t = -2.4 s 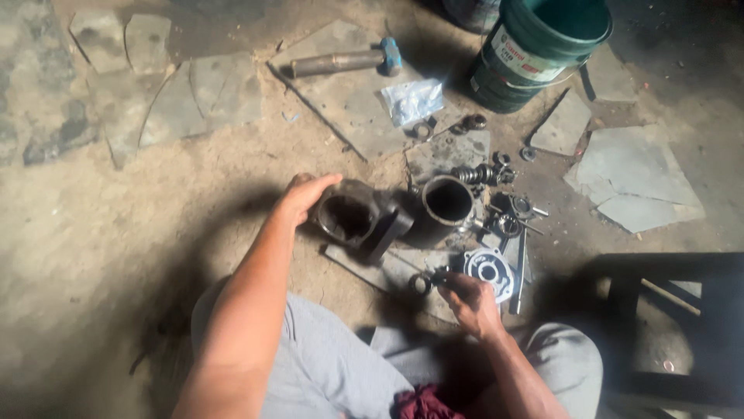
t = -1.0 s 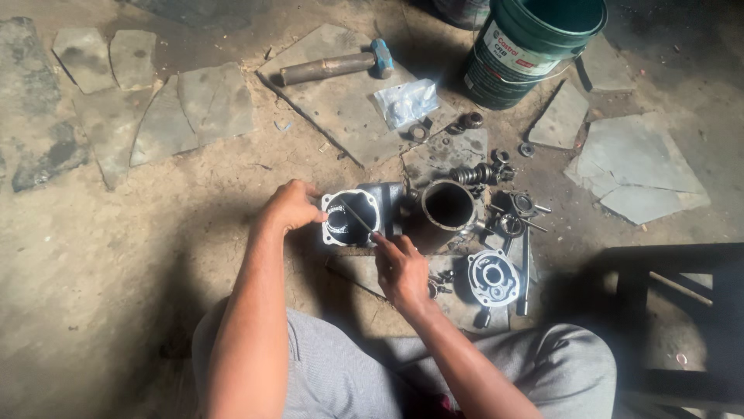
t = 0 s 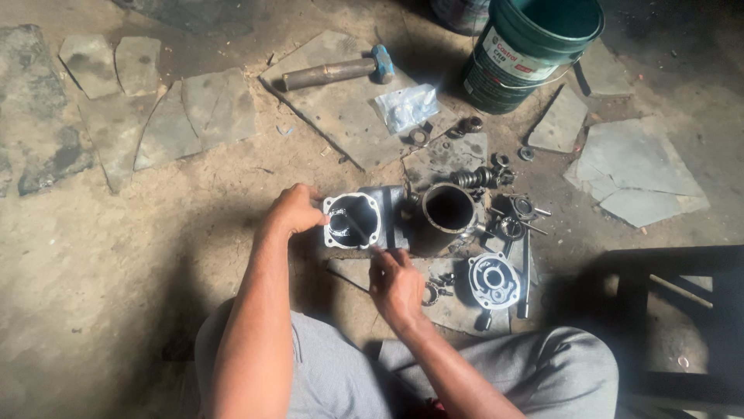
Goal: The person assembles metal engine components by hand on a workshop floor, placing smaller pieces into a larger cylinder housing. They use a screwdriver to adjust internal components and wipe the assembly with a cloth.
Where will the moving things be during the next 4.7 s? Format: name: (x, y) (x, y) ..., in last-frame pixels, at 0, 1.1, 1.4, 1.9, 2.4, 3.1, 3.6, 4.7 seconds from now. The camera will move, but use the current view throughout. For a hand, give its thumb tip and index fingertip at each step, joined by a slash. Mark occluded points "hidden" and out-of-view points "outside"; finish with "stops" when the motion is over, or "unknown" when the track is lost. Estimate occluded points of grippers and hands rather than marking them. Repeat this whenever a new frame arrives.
metal gear housing with square flange: (362, 220) (357, 222) (358, 222) (357, 221) (361, 220) (359, 221) (359, 217) (340, 213)
green-handled screwdriver: (374, 244) (401, 278) (408, 256) (405, 247) (408, 206) (399, 201) (402, 230) (427, 309)
left hand: (326, 222)/(316, 194) (326, 231)/(322, 210) (327, 229)/(322, 208) (326, 231)/(320, 214) (331, 230)/(322, 206) (326, 224)/(323, 196) (330, 227)/(322, 204) (317, 245)/(302, 180)
right hand: (377, 266)/(372, 248) (408, 304)/(408, 279) (419, 286)/(412, 258) (405, 276)/(403, 251) (414, 220)/(404, 205) (399, 210)/(394, 209) (411, 251)/(404, 232) (550, 250)/(547, 241)

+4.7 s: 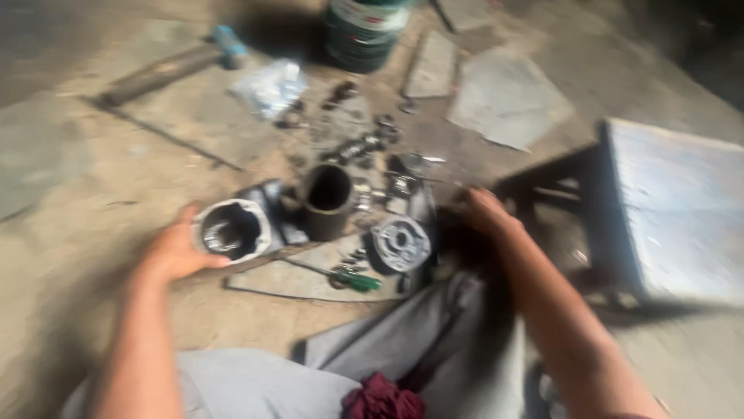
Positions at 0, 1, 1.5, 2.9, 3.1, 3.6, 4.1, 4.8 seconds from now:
metal gear housing with square flange: (242, 227) (257, 246) (260, 244) (258, 247) (259, 250) (258, 246) (260, 242) (267, 238)
flat rusty scraper blade: hidden (296, 286) (286, 275) (276, 276) (285, 275) (255, 277) (251, 275) (237, 255)
left hand: (223, 267)/(190, 203) (223, 289)/(222, 217) (227, 291)/(225, 218) (215, 267)/(226, 237) (215, 266)/(221, 234) (215, 268)/(220, 237) (215, 258)/(223, 229) (203, 249)/(227, 229)
right hand: (462, 210)/(459, 201) (292, 308)/(296, 280) (292, 283)/(293, 270) (266, 293)/(257, 280) (271, 291)/(264, 280) (245, 296)/(239, 281) (235, 294)/(231, 277) (223, 284)/(226, 255)

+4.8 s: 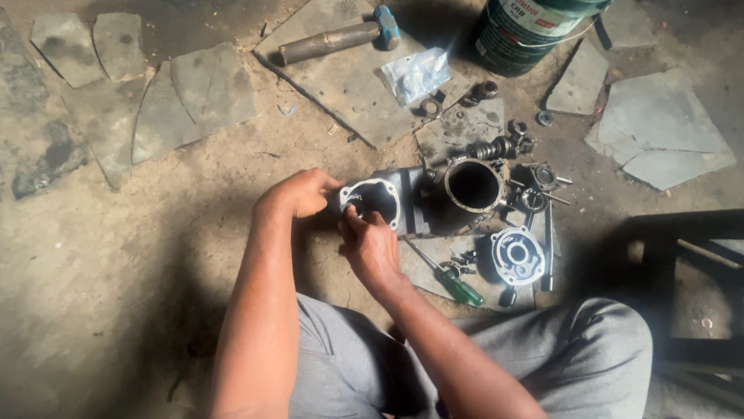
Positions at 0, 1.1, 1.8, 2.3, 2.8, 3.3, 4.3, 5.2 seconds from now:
metal gear housing with square flange: (379, 204) (377, 214) (378, 214) (376, 218) (375, 220) (375, 216) (374, 211) (369, 217)
flat rusty scraper blade: (358, 214) (356, 217) (402, 253) (400, 234) (402, 243) (403, 229) (405, 233) (416, 185)
left hand: (322, 202)/(343, 187) (324, 210)/(342, 193) (340, 220)/(343, 195) stops
right hand: (341, 238)/(347, 212) (339, 223)/(344, 208) (389, 260)/(397, 248) (392, 234)/(393, 240) (393, 240)/(390, 240) (393, 234)/(395, 221) (410, 205)/(399, 192) (384, 185)/(390, 183)

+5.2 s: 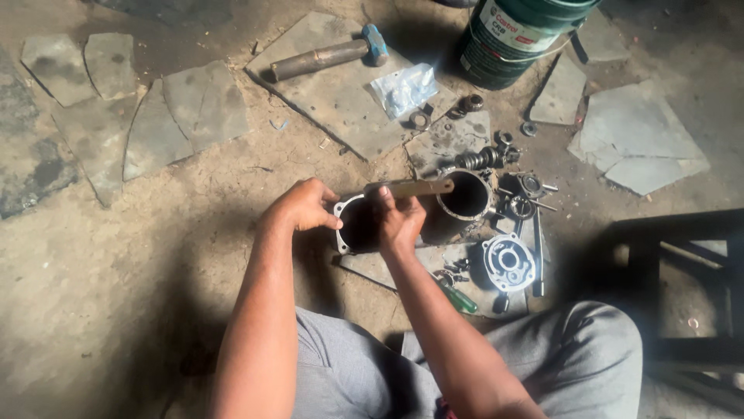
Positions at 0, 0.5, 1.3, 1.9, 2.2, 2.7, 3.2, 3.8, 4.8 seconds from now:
flat rusty scraper blade: (410, 189) (382, 188) (379, 173) (349, 198) (407, 197) (418, 238) (397, 244) (427, 235) (418, 231)
left hand: (335, 225)/(334, 196) (333, 228)/(336, 201) (316, 217)/(332, 200) (317, 213)/(333, 197) (325, 219)/(330, 200) stops
right hand: (379, 189)/(384, 187) (360, 197)/(364, 193) (358, 193)/(358, 191) (348, 229)/(348, 220) (382, 228)/(381, 225) (393, 240)/(396, 242) (366, 249)/(369, 253) (392, 238)/(393, 242) (400, 234)/(399, 230)

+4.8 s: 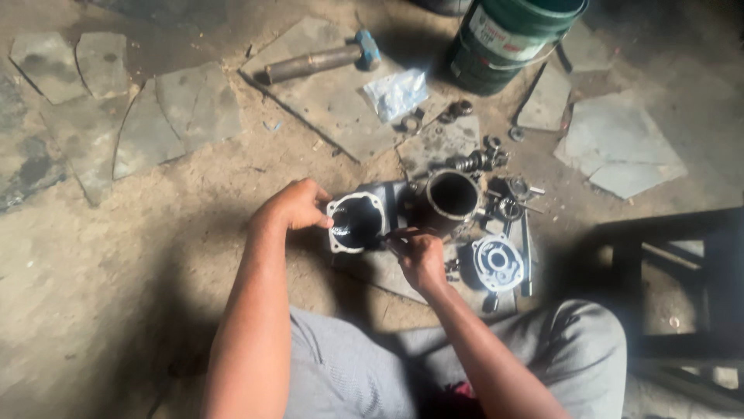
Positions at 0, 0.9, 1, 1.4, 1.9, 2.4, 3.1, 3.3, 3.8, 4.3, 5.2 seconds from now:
metal gear housing with square flange: (365, 219) (367, 220) (366, 218) (367, 218) (365, 220) (368, 223) (379, 207) (376, 209) (367, 210) (328, 240) (336, 243)
flat rusty scraper blade: (413, 235) (420, 228) (420, 233) (408, 243) (403, 249) (384, 258) (487, 216) (502, 224) (474, 262) (442, 259) (346, 201)
left hand: (327, 222)/(328, 195) (329, 226)/(330, 199) (328, 226)/(330, 199) (329, 226)/(332, 203) (328, 226)/(330, 200) (332, 226)/(333, 202) (364, 251)/(368, 173) (361, 245)/(364, 173) (349, 250)/(353, 170) (309, 283)/(307, 202) (325, 289)/(312, 211)
right hand: (395, 239)/(394, 234) (394, 237)/(396, 240) (394, 240)/(396, 243) (383, 247)/(382, 251) (376, 249)/(375, 249) (357, 264)/(357, 268) (453, 224)/(452, 221) (475, 233)/(474, 227) (457, 270)/(457, 262) (426, 269)/(422, 268) (356, 223)/(352, 212)

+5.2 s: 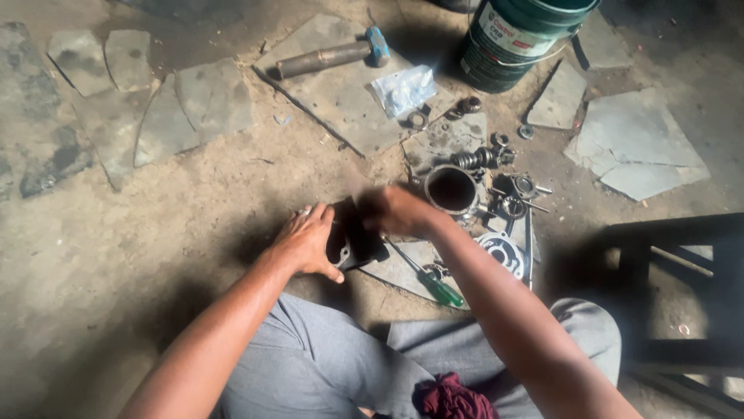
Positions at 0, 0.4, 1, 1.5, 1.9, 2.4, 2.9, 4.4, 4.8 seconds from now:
metal gear housing with square flange: (349, 236) (347, 228) (332, 221) (332, 220) (334, 216) (329, 221) (324, 217) stops
flat rusty scraper blade: (359, 196) (420, 248) (400, 251) (377, 243) (351, 197) (338, 200) (330, 201) (344, 217) (335, 215)
left hand: (336, 279)/(327, 205) (325, 277)/(325, 196) (308, 239)/(316, 197) (302, 230)/(305, 216) (300, 222)/(298, 210) (296, 225)/(301, 209) (289, 216)/(296, 198) (294, 223)/(276, 213) (292, 222)/(275, 211)
right hand: (368, 217)/(365, 207) (412, 261)/(422, 235) (392, 257)/(399, 249) (393, 241)/(398, 230) (348, 198)/(352, 191) (339, 204)/(336, 194) (331, 206)/(324, 196) (338, 229)/(336, 225) (347, 224)/(350, 216)

